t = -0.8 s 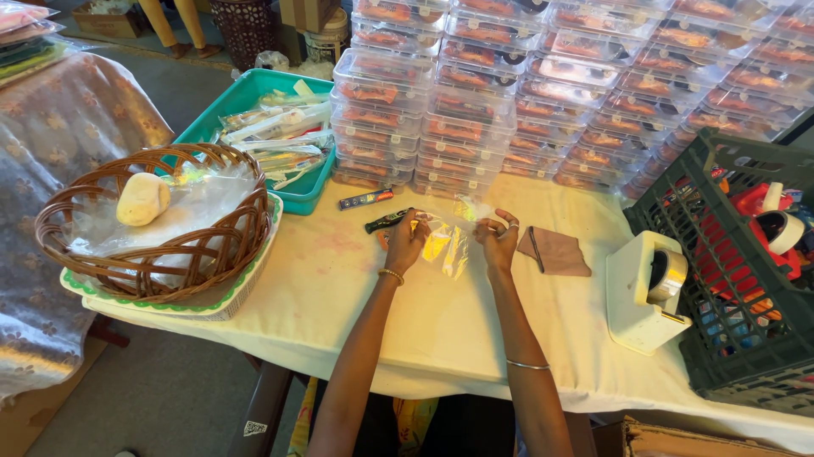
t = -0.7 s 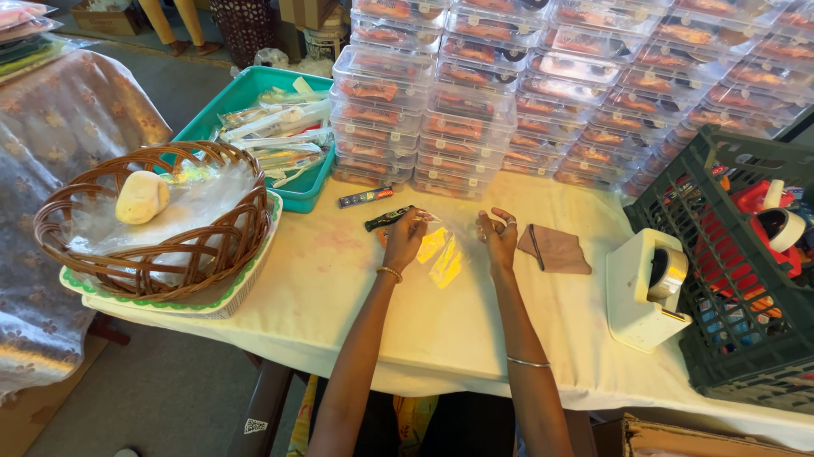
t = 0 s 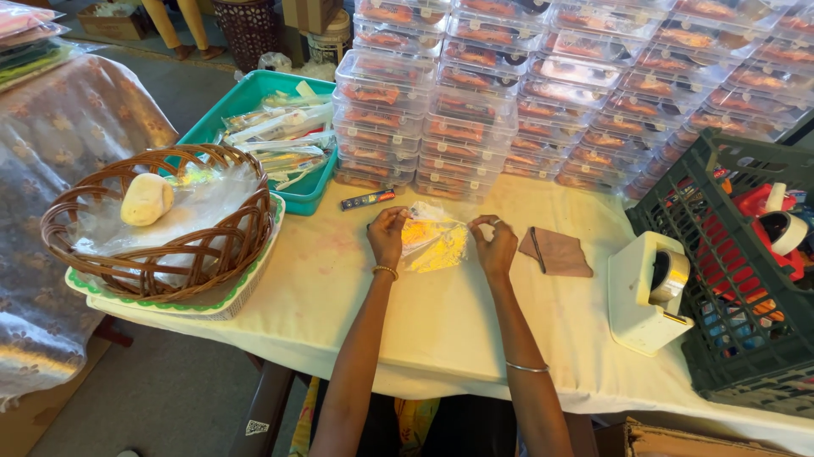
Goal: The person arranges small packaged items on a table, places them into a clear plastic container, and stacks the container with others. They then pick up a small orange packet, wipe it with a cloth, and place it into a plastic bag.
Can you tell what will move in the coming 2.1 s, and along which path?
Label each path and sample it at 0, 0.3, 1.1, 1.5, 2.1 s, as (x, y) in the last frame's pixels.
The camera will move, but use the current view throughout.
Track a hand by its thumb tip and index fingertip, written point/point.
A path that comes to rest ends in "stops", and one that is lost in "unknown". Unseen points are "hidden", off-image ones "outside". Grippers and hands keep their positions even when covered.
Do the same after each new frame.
small clear plastic bag: (434, 239) (430, 238) (437, 243) (446, 253) (454, 249)
left hand: (406, 212)/(404, 208) (393, 207)/(394, 206) (398, 207)/(398, 210) (415, 210)/(422, 212) (415, 221)/(413, 192)
right hand: (472, 224)/(479, 221) (465, 226)/(469, 227) (480, 220)/(456, 220) (451, 244)/(431, 231) (436, 249)/(435, 214)

